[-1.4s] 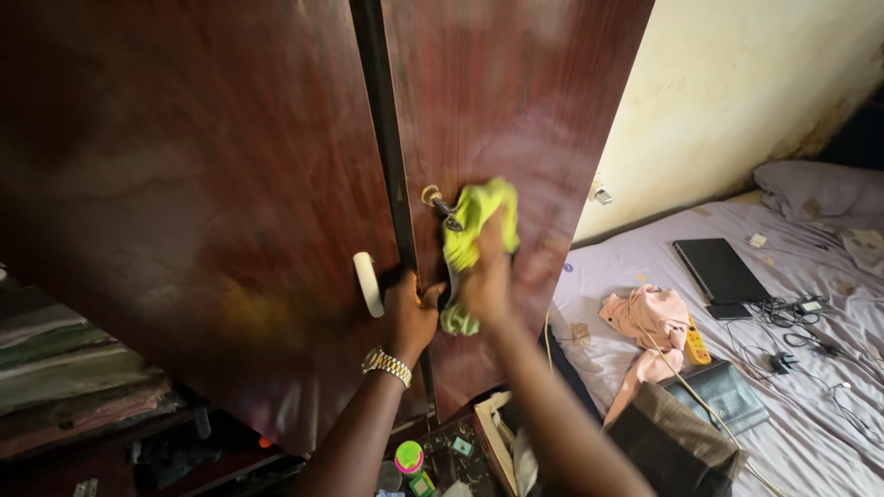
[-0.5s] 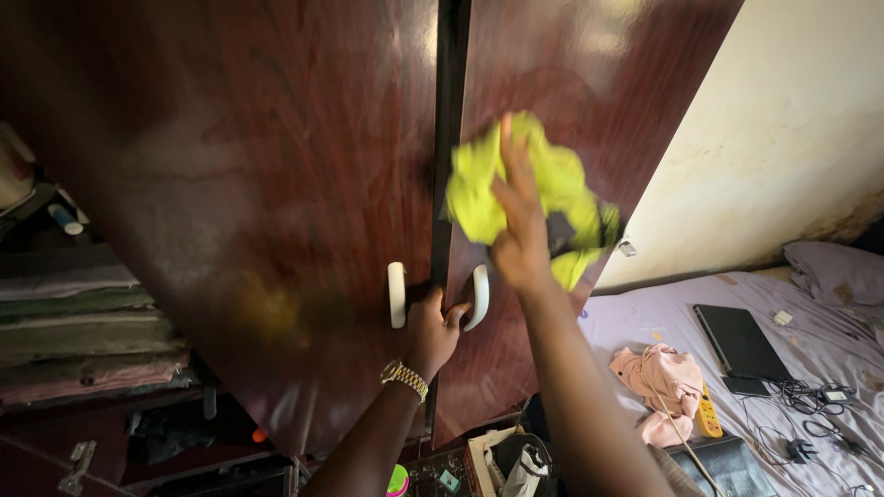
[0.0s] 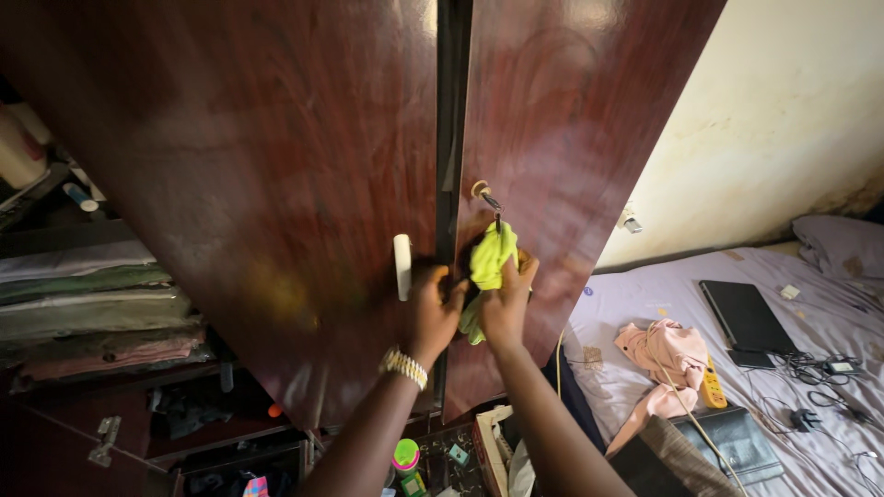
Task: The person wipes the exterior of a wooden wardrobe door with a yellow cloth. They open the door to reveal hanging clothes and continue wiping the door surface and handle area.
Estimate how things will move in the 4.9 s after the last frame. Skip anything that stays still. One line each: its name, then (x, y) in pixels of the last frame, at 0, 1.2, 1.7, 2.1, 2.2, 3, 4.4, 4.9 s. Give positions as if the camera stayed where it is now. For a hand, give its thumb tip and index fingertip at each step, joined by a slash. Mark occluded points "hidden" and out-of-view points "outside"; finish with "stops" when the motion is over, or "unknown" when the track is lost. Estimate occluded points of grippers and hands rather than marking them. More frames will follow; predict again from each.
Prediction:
yellow cloth: (490, 265) (509, 272) (530, 283) (469, 357) (464, 334) (506, 333) (521, 280) (561, 288)
wooden wardrobe door with lock and white handle: (559, 173) (549, 203) (523, 201) (530, 224) (528, 226) (519, 206) (510, 181) (526, 181)
left hand: (461, 282)/(446, 264) (382, 458)/(354, 431) (465, 278)/(452, 276) (481, 289)/(477, 288) (482, 291)/(477, 289) (475, 295)/(472, 293) (463, 305)/(455, 307) (464, 299)/(458, 301)
right hand: (493, 280)/(495, 245) (513, 271)/(519, 239) (549, 287)/(544, 262) (447, 363)/(473, 334) (437, 354)/(463, 326) (518, 316)/(517, 311) (522, 280)/(536, 264) (565, 276)/(562, 262)

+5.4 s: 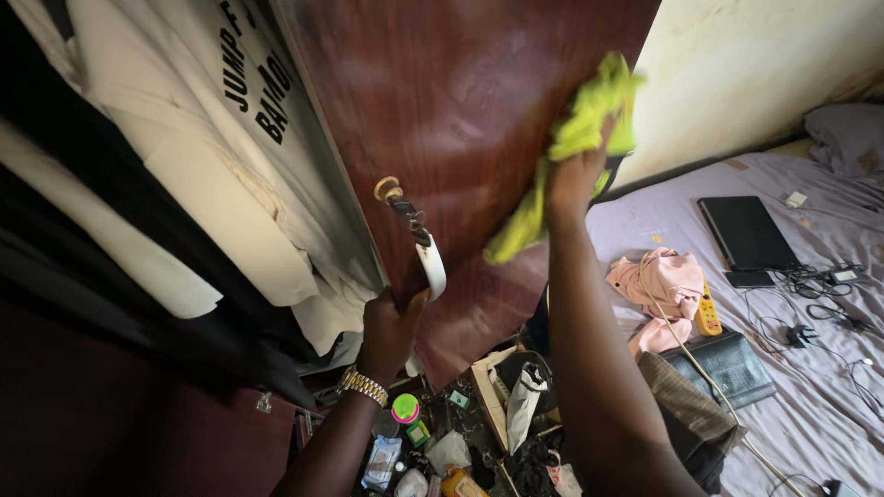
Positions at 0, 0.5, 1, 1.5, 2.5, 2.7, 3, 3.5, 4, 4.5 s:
yellow cloth: (583, 138) (497, 206) (488, 245) (513, 201) (505, 4) (540, 116) outside outside (527, 51) outside
wooden wardrobe door with lock and white handle: (470, 145) (476, 136) (474, 143) (484, 123) (492, 122) (500, 93) (502, 102) (496, 108) (491, 104) (478, 95)
right hand: (573, 148)/(595, 116) (493, 233)/(511, 196) (474, 259)/(486, 228) (489, 221)/(529, 172) (477, 26)/outside (521, 105)/(578, 57) (423, 27)/outside outside (485, 31)/outside outside

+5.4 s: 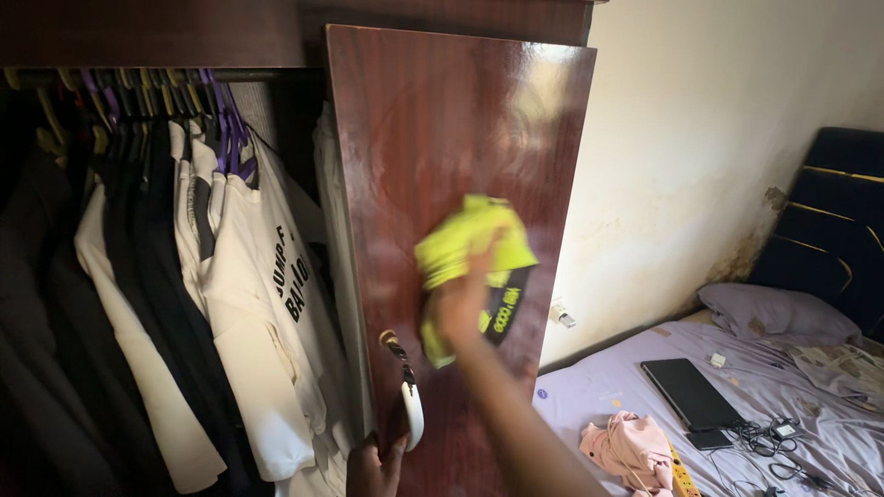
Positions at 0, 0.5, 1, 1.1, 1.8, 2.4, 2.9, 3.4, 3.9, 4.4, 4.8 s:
yellow cloth: (477, 269) (549, 134) (457, 133) (510, 105) (479, 116) (475, 145) (424, 205) (417, 275) (527, 104) (468, 379) (517, 281)
wooden wardrobe door with lock and white handle: (449, 262) (446, 258) (448, 278) (446, 276) (449, 268) (463, 270) (466, 265) (475, 274) (449, 254) (453, 268) (458, 304)
left hand: (405, 439)/(391, 443) (400, 441)/(396, 434) (402, 444)/(396, 440) (401, 445)/(397, 441) (403, 443)/(397, 437) (407, 439)/(397, 447) (409, 436)/(403, 434) (407, 438)/(394, 446) (403, 432)/(400, 426) (409, 426)/(401, 427) (413, 428)/(403, 438)
right hand: (460, 254)/(500, 212) (540, 131)/(568, 97) (446, 149)/(437, 79) (501, 115)/(510, 51) (470, 119)/(467, 51) (460, 165)/(455, 104) (418, 219)/(406, 159) (400, 290)/(393, 242) (520, 86)/(534, 37) (460, 376)/(475, 353) (500, 292)/(514, 262)

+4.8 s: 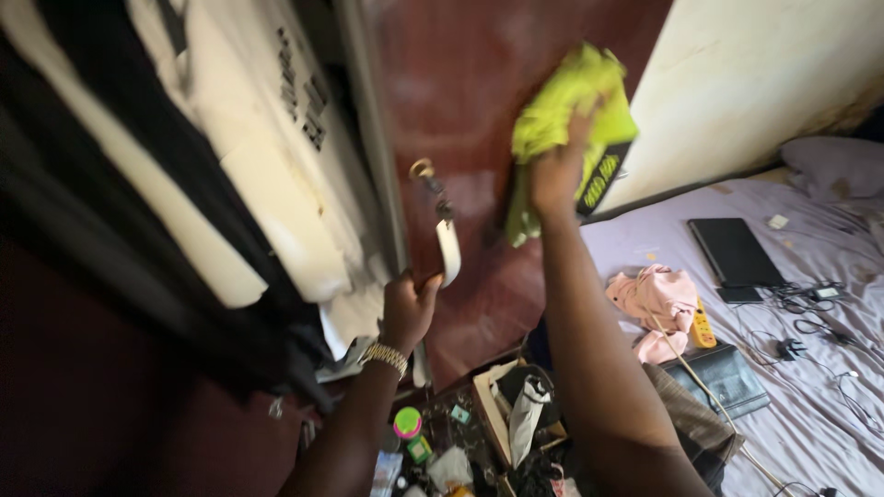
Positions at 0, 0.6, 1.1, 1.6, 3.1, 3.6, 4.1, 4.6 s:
yellow cloth: (573, 127) (490, 199) (473, 293) (501, 290) (492, 314) (551, 267) (501, 282) (457, 324)
wooden wardrobe door with lock and white handle: (497, 152) (493, 170) (495, 185) (489, 191) (488, 189) (487, 189) (480, 189) (489, 191)
left hand: (439, 276)/(429, 283) (437, 273)/(429, 273) (447, 271)/(445, 270) (448, 270)/(446, 265) (464, 277)/(458, 272) stops
right hand: (549, 140)/(574, 101) (476, 231)/(497, 185) (461, 298)/(479, 282) (485, 299)/(505, 279) (494, 305)/(496, 296) (547, 265)/(546, 252) (492, 284)/(504, 269) (434, 327)/(451, 307)

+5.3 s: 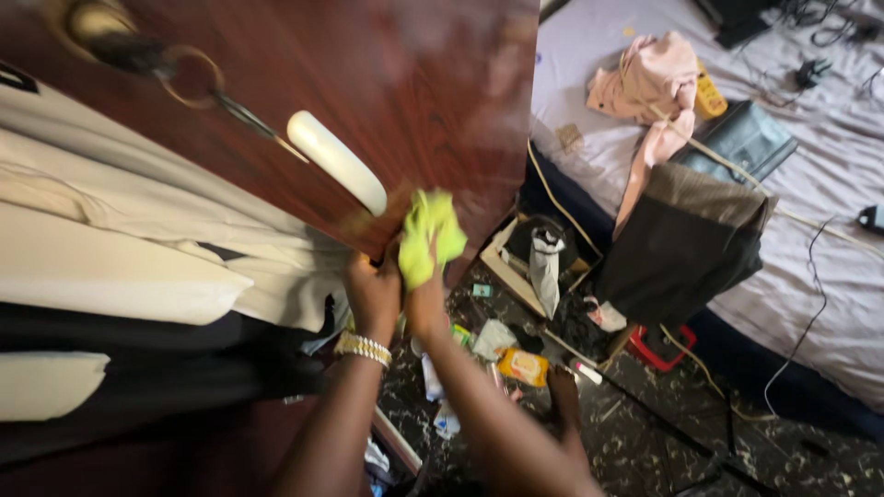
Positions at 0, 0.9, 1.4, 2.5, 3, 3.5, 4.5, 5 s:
yellow cloth: (430, 237) (473, 225) (456, 206) (477, 233) (524, 134) (468, 194) (526, 138) (429, 275)
wooden wardrobe door with lock and white handle: (366, 97) (359, 125) (360, 115) (340, 108) (336, 114) (333, 111) (345, 126) (349, 126)
right hand: (413, 256)/(424, 227) (474, 217)/(463, 210) (439, 223)/(447, 199) (481, 219)/(464, 216) (521, 134)/(513, 122) (447, 213)/(458, 187) (504, 148)/(513, 132) (412, 289)/(418, 272)

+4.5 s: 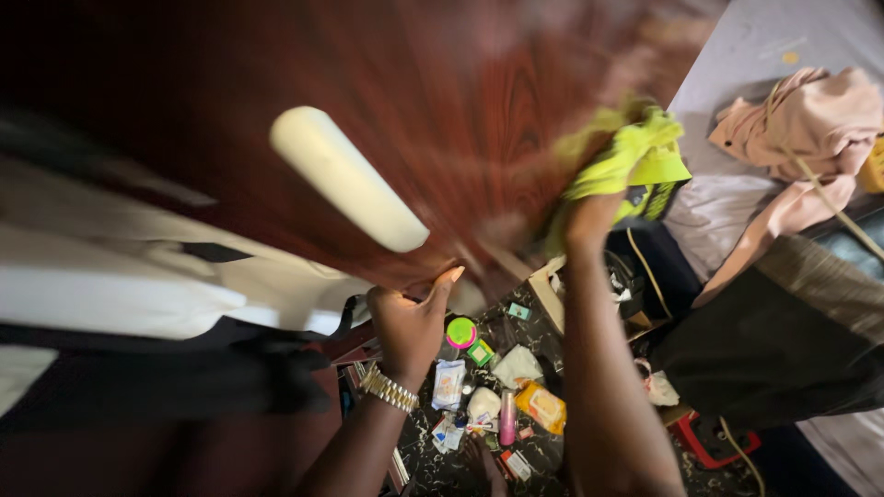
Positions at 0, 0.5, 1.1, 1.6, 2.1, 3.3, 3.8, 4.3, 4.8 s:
yellow cloth: (628, 166) (470, 298) (501, 293) (565, 230) (471, 319) (636, 155) (506, 298) (631, 174) (510, 284)
wooden wardrobe door with lock and white handle: (414, 117) (420, 118) (411, 143) (412, 139) (426, 144) (416, 143) (414, 149) (404, 151) (399, 132)
left hand: (454, 273)/(448, 263) (458, 268)/(451, 259) (463, 272)/(456, 260) (463, 275)/(450, 264) (466, 274)/(459, 265) (474, 295)/(461, 278) (471, 299)/(454, 278) (475, 299)/(463, 284) (469, 303)/(465, 292)
right hand: (597, 173)/(613, 153) (448, 311)/(458, 290) (508, 288)/(497, 280) (566, 215)/(573, 199) (488, 304)/(478, 295) (613, 168)/(632, 146) (508, 294)/(500, 284) (629, 174)/(617, 168) (495, 296)/(507, 272)

